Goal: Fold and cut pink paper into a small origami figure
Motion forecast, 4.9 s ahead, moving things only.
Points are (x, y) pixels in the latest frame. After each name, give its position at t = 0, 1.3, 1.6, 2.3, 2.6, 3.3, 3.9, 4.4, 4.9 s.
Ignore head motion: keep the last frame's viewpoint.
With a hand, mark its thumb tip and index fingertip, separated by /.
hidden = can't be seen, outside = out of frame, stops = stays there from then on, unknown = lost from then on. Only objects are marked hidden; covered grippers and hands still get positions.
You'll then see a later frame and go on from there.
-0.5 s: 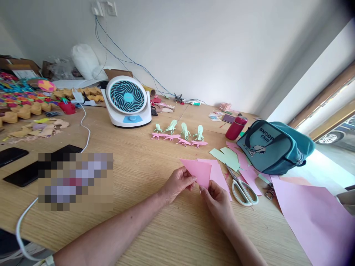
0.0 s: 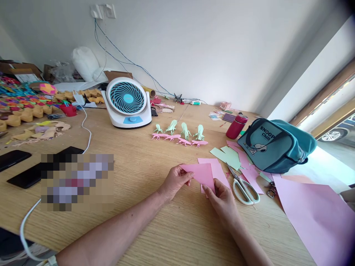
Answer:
folded pink paper triangle: (202, 174) (207, 170) (208, 170) (201, 178) (201, 180) (196, 184) (194, 204) (188, 216) (189, 209)
left hand: (197, 173)/(193, 174) (187, 165)/(190, 169) (186, 163)/(191, 172) (187, 164)/(193, 167) (190, 165)/(194, 168) (182, 158)/(182, 159) (195, 206)/(203, 199) (194, 219)/(194, 212) (191, 218)/(189, 216)
right hand: (204, 184)/(207, 193) (213, 184)/(211, 187) (216, 184)/(215, 182) (214, 185)/(210, 173) (213, 184)/(211, 174) (212, 185)/(208, 181) (202, 197)/(197, 194) (199, 212)/(196, 214) (200, 214)/(196, 220)

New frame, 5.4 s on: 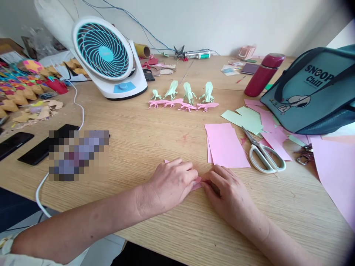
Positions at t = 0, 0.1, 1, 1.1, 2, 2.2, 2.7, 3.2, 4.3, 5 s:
folded pink paper triangle: (196, 183) (195, 183) (195, 181) (197, 182) (204, 179) (204, 177) (202, 176) (199, 171) stops
left hand: (200, 183)/(191, 184) (200, 182)/(190, 184) (204, 180)/(197, 174) (208, 184)/(199, 176) (214, 176)/(216, 175) (212, 172)/(215, 174) (214, 173)/(221, 172) (214, 172)/(219, 173) (211, 172)/(218, 174) (210, 172)/(223, 173)
right hand: (204, 180)/(203, 187) (204, 180)/(203, 186) (211, 178)/(209, 182) (214, 176)/(213, 182) (217, 171)/(216, 167) (216, 172)/(215, 168) (217, 171)/(215, 169) stops

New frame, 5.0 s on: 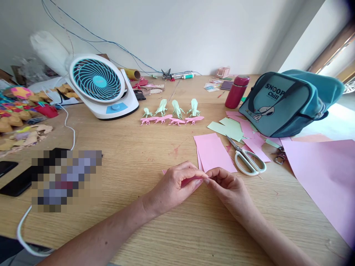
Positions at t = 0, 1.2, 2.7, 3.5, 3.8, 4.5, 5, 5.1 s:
folded pink paper triangle: (189, 180) (191, 182) (194, 183) (197, 179) (195, 178) (196, 179) (198, 182) (197, 182)
left hand: (201, 181)/(211, 180) (201, 177)/(196, 181) (203, 179)/(197, 184) (190, 172)/(189, 177) (189, 169)/(186, 174) (191, 171)/(188, 171) (193, 175)/(197, 170) (196, 176)/(197, 172)
right hand: (205, 178)/(204, 179) (206, 175)/(206, 179) (206, 178)/(207, 179) (213, 171)/(214, 177) (212, 171)/(213, 176) (213, 171)/(214, 175) (207, 176)/(209, 178) (207, 176)/(209, 179)

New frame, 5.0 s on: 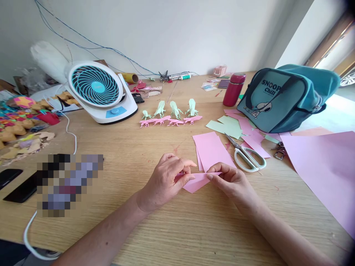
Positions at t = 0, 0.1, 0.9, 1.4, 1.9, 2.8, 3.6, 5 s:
folded pink paper triangle: (197, 181) (197, 181) (198, 180) (193, 187) (189, 199) (191, 196) (188, 192) (190, 196)
left hand: (192, 174)/(195, 169) (195, 175)/(196, 170) (195, 177)/(193, 179) (190, 180)/(191, 186) (189, 189)/(187, 193) (189, 210)/(195, 197) (187, 210)/(195, 197) (175, 210)/(182, 198)
right hand: (206, 174)/(209, 177) (206, 174)/(208, 177) (208, 173)/(212, 179) (203, 181)/(206, 186) (203, 193)/(207, 200) (201, 197)/(199, 203) (207, 211)/(202, 209) (234, 222)/(233, 232)

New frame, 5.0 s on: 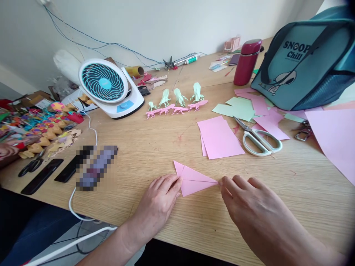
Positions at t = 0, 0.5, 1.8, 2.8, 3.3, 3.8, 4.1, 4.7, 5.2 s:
folded pink paper triangle: (192, 180) (192, 181) (193, 149) (205, 155) (204, 158) (203, 154) (196, 149) (191, 156) (190, 160)
left hand: (177, 191)/(184, 181) (177, 192)/(185, 182) (200, 155)/(195, 153) (214, 161)/(211, 160) (202, 151)/(196, 160) (200, 147)/(192, 157) (191, 140)/(188, 149) (192, 142)/(189, 148) (188, 140)/(190, 144)
right hand: (237, 205)/(235, 213) (218, 185)/(220, 189) (209, 172)/(209, 160) (206, 167)/(220, 173) (205, 169)/(221, 175) (205, 168)/(219, 175) (206, 168)/(214, 175) (204, 174)/(218, 183) (206, 174)/(222, 190)

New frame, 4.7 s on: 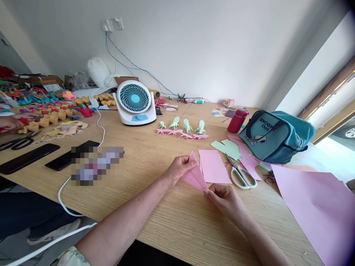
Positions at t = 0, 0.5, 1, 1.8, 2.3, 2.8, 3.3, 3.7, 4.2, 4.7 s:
folded pink paper triangle: (195, 174) (195, 176) (201, 180) (210, 174) (212, 180) (213, 180) (212, 180) (213, 181) (211, 184) (208, 184)
left hand: (200, 163)/(195, 167) (199, 160)/(196, 164) (202, 167)/(203, 159) (208, 170)/(207, 173) (211, 179)/(206, 181) (208, 179)/(207, 182) (205, 179)/(204, 182) (205, 180)/(204, 183) (206, 179)/(204, 182) (207, 177)/(205, 179)
right hand: (203, 190)/(211, 202) (207, 189)/(214, 206) (209, 182)/(202, 179) (213, 180)/(215, 174) (210, 181)/(211, 182) (214, 178)/(214, 180) (213, 180)/(213, 179) (212, 180)/(212, 177) (213, 180)/(212, 179) (212, 183)/(209, 183)

